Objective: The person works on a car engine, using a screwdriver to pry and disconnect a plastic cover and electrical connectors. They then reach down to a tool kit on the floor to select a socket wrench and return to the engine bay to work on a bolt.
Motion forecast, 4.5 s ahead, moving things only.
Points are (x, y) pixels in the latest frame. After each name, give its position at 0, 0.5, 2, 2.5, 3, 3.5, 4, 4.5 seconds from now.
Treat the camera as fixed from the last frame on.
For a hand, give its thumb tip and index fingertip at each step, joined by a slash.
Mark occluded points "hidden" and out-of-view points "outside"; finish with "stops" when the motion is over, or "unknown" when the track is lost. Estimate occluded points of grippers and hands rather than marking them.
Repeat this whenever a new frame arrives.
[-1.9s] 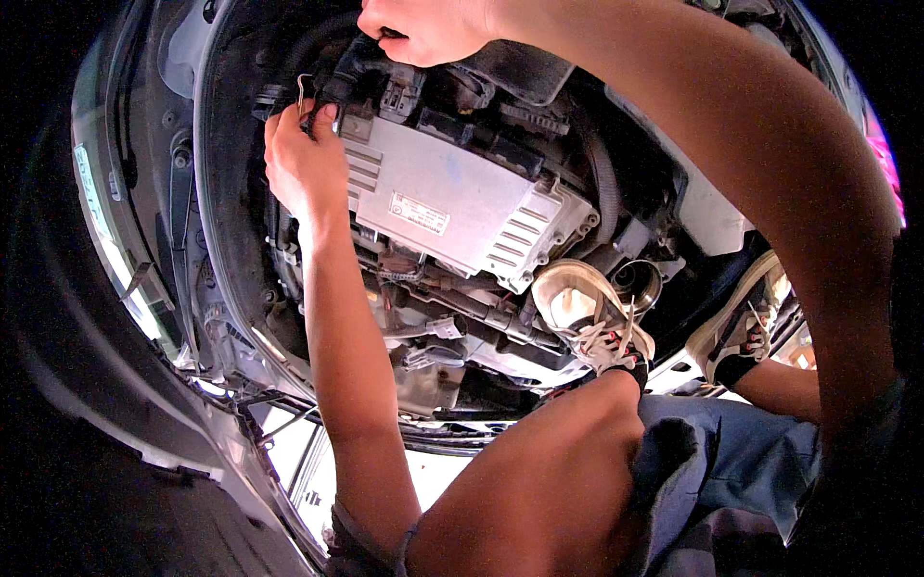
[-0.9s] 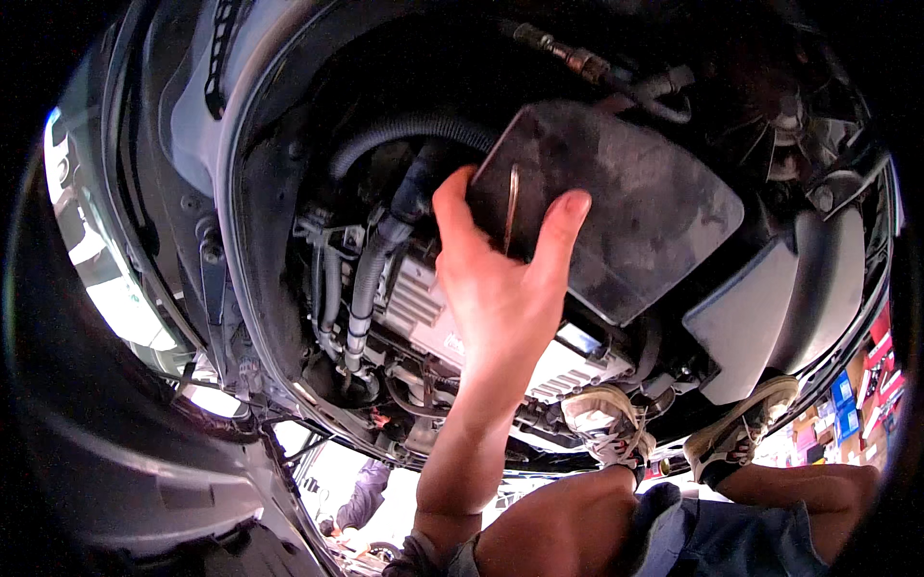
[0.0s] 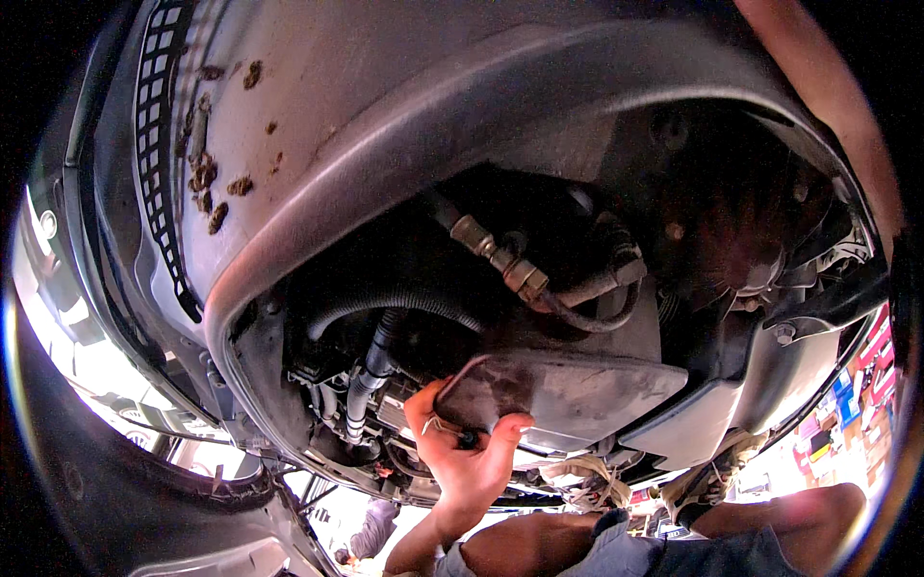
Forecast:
hook pick screwdriver with blue-black handle: (463, 436) (453, 416) (422, 359) (426, 359) (417, 388) (378, 368) (485, 474) (519, 444)
left hand: (528, 414)/(440, 379) (515, 388)/(433, 347) (493, 318)/(440, 296) (499, 313)/(447, 305) (486, 368)/(423, 325) (424, 361)/(365, 331) (447, 464)/(475, 437) (400, 417)/(386, 388)
right hand: (745, 560)/(766, 553) (751, 564)/(772, 560) (691, 299)/(705, 301) (595, 262)/(623, 230) (597, 271)/(618, 246) (601, 264)/(613, 243) (537, 494)/(543, 485) (522, 464)/(528, 452)

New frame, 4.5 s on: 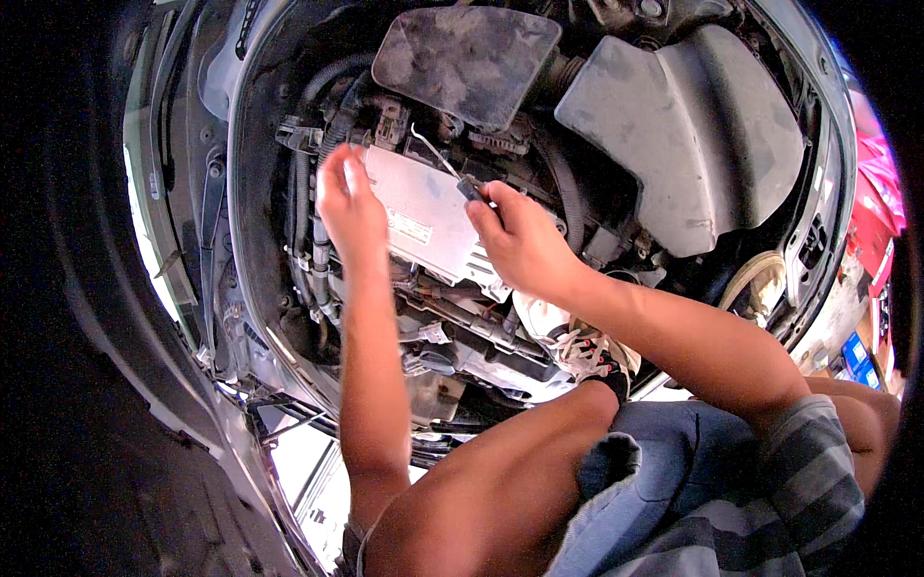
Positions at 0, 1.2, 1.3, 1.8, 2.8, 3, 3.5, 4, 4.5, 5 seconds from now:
hook pick screwdriver with blue-black handle: (465, 186) (426, 192) (426, 191) (423, 190) (439, 191) (439, 195) (434, 188) (438, 182) (433, 201) (436, 208)
left hand: (353, 157)/(348, 145) (384, 129)/(403, 101) (385, 129)/(405, 101) (383, 130)/(403, 95) (382, 130)/(406, 90) (380, 133)/(406, 98) (378, 132)/(404, 93) (378, 131)/(406, 97) (379, 132)/(402, 96) (382, 131)/(400, 104)
right hand: (470, 210)/(481, 216) (441, 199)/(428, 218) (439, 198)/(426, 216) (431, 200)/(433, 207) (451, 198)/(439, 217) (451, 199)/(435, 217) (445, 191)/(431, 210) (454, 182)/(431, 196) (444, 202)/(424, 217) (445, 218)/(439, 224)

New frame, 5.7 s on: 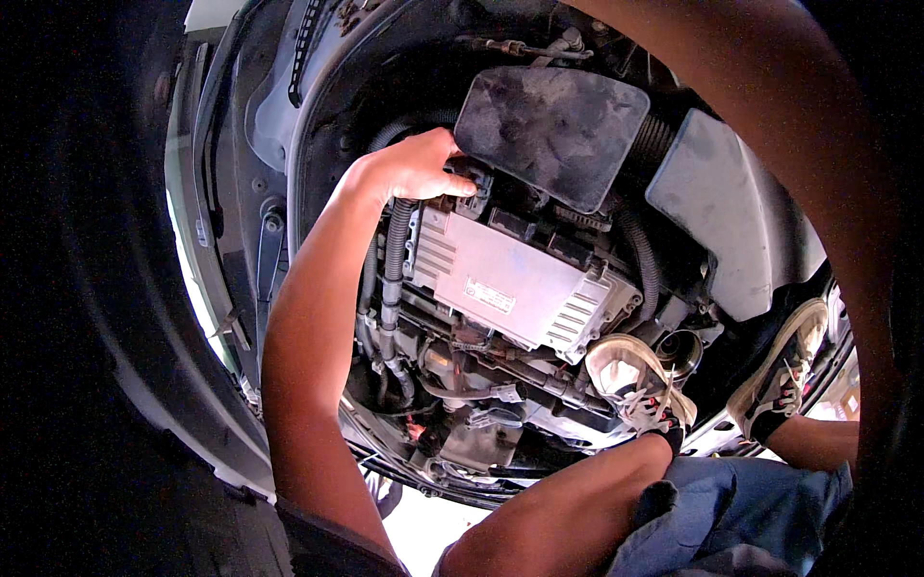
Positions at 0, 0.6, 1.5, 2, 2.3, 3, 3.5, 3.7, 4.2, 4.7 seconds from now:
corrugated wiring harness with yellow-marked plug: (399, 231) (396, 240) (401, 233) (390, 304) (400, 352) hidden hidden hidden hidden hidden
left hand: (463, 194)/(475, 164) (462, 188)/(463, 153) (498, 191)/(444, 180) (479, 181)/(438, 177) (486, 171)/(442, 166) (478, 194)/(458, 183) (475, 189)/(455, 174) (473, 187)/(456, 171) (462, 179)/(456, 166) (465, 173)/(451, 157)
right hand: outside (481, 154)/(462, 137) (468, 193)/(454, 179) (589, 318)/(561, 300) (588, 276)/(569, 263) (469, 163)/(475, 158) (458, 148)/(468, 146) (459, 137)/(472, 138) (460, 126)/(468, 131) (456, 137)/(463, 138)

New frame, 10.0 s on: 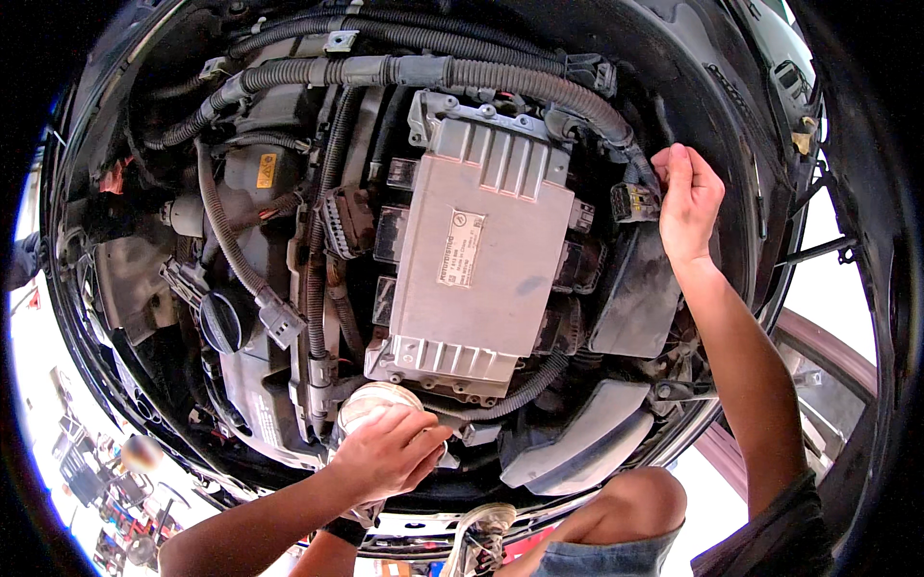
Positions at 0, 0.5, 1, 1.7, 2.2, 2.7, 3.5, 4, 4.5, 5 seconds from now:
corrugated wiring harness with yellow-marked plug: (491, 75) (491, 75) (491, 75) (491, 75) (470, 58) (470, 60) (490, 123) (504, 139) (518, 140) (511, 138)
left hand: (438, 451)/(448, 428) (436, 450)/(445, 429) (432, 446)/(443, 429) (421, 117)/(426, 61) (437, 71)/(440, 33) (429, 73)/(427, 38) (576, 178)/(533, 133) (546, 159)/(527, 134) (534, 145)/(525, 128) (535, 147)/(525, 130)
right hand: (674, 144)/(657, 162) (671, 142)/(657, 159) (666, 142)/(655, 158) (667, 160)/(655, 167) (695, 154)/(675, 154) (701, 152)/(680, 148) (673, 133)/(659, 139) (667, 132)/(660, 137) (684, 128)/(678, 127) (564, 98)/(597, 61)

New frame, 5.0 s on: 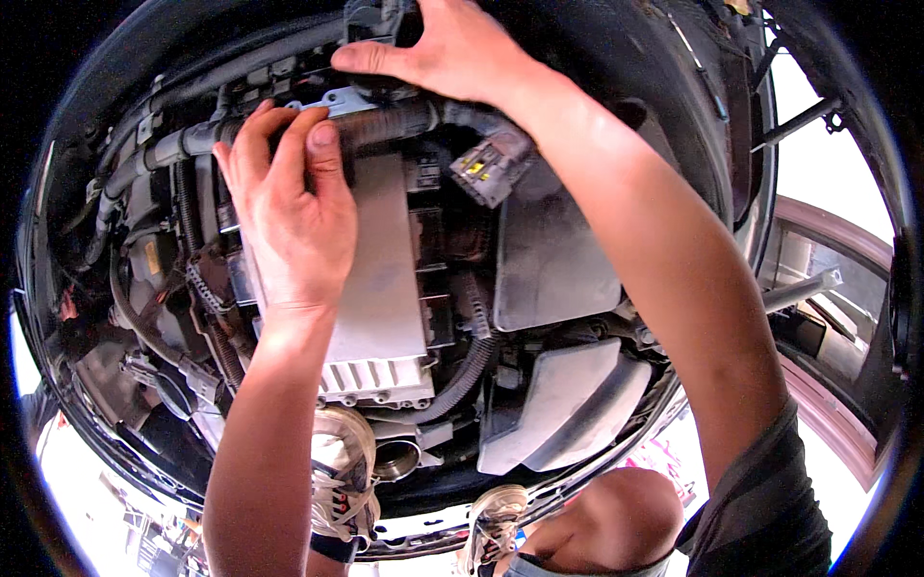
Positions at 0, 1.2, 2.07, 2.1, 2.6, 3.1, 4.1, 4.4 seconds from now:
corrugated wiring harness with yellow-marked plug: (296, 133) (307, 114) (311, 105) (309, 106) (309, 104) (290, 67) (306, 29) (338, 24)
black lever connector on corrugated cable: (378, 25) (385, 10) outside outside (392, 3) outside stops
left hand: (328, 125)/(322, 110) (351, 117)/(323, 86) (364, 116)/(326, 87) (362, 118)/(324, 88) (363, 118)/(328, 83) (382, 52)/(360, 9) (304, 49)/(280, 41) (301, 54)/(288, 38)
right hand: (351, 52)/outside (357, 9)/outside outside outside (360, 20)/outside (394, 8)/outside (402, 16)/outside (423, 15)/outside

